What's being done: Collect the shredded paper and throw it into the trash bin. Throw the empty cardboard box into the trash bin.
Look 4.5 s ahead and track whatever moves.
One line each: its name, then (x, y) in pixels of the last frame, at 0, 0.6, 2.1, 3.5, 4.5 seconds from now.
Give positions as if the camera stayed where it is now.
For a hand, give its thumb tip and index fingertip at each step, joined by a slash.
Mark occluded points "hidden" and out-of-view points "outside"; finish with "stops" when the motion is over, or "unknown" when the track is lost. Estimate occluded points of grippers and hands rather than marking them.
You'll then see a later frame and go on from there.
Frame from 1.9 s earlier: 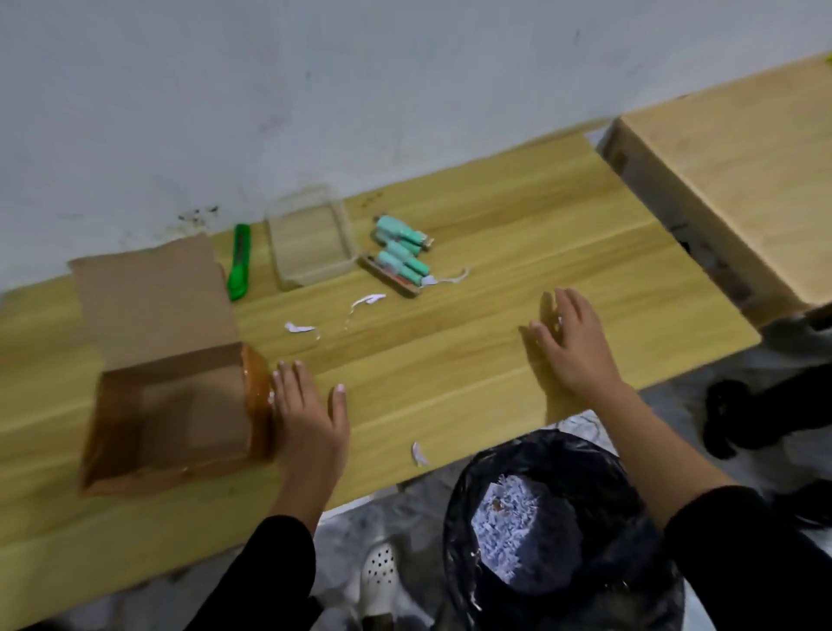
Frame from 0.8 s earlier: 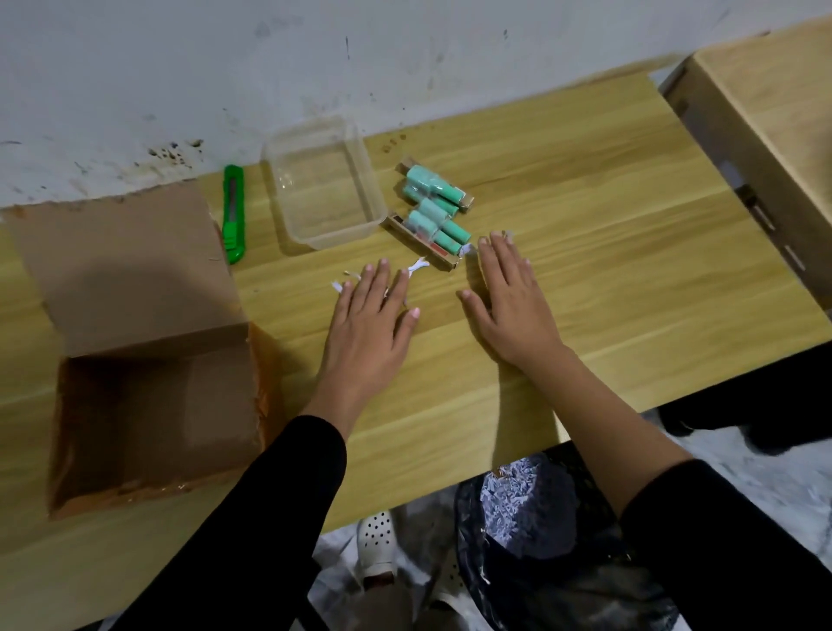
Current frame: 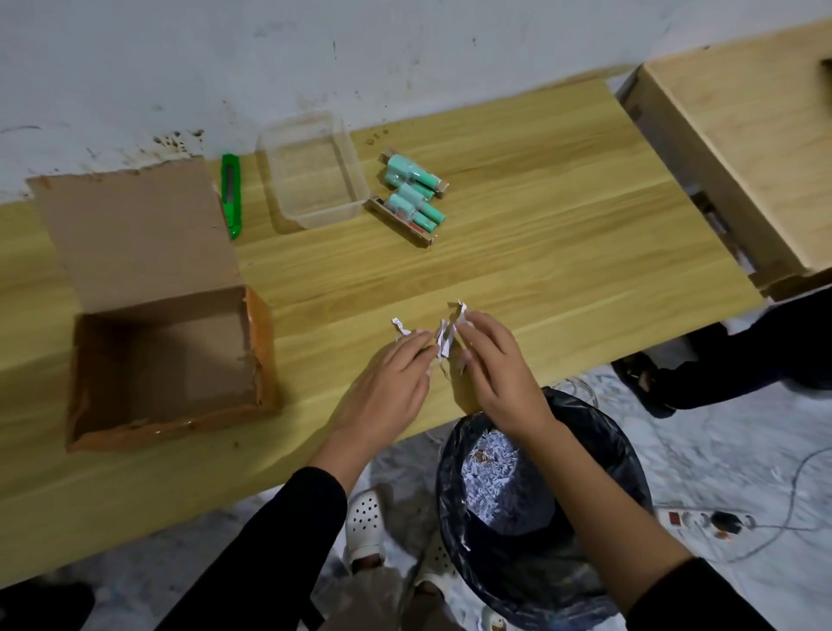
white shredded paper scraps: (445, 336) (405, 341) (614, 493) hidden hidden
brown cardboard box: (162, 319) (162, 319) (162, 319) (222, 318) (662, 506)
left hand: (427, 370)/(435, 346) (351, 346)/(327, 310) (504, 374)/(488, 330) (131, 389)/(119, 349) (596, 485)/(589, 454)
right hand: (467, 348)/(455, 321) (385, 377)/(423, 293) (628, 469)/(630, 446) (299, 363)/(309, 304) (695, 589)/(697, 565)

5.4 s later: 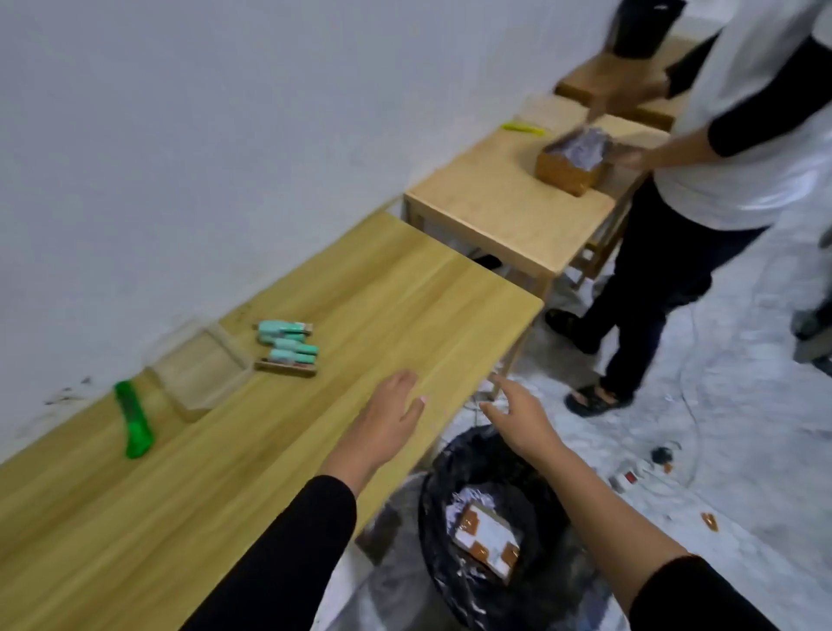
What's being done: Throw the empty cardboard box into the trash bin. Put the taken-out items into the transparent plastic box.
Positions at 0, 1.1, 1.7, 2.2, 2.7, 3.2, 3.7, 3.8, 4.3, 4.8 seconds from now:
packs of mint-green highlighters: (286, 347) (277, 331) (280, 325) (229, 328) (205, 348) (204, 352) (208, 355) (207, 353) stops
left hand: (423, 393)/(415, 369) (181, 379)/(154, 369) (189, 376)/(162, 365) (191, 374)/(160, 360) (190, 382)/(169, 368) stops
right hand: (480, 400)/(490, 374) (269, 352)/(273, 304) (272, 345)/(271, 293) (222, 353)/(220, 295) (203, 372)/(193, 323) (185, 372)/(208, 326) (207, 379)/(209, 341) (203, 377)/(208, 341) (188, 367)/(200, 340) (205, 382)/(210, 347)

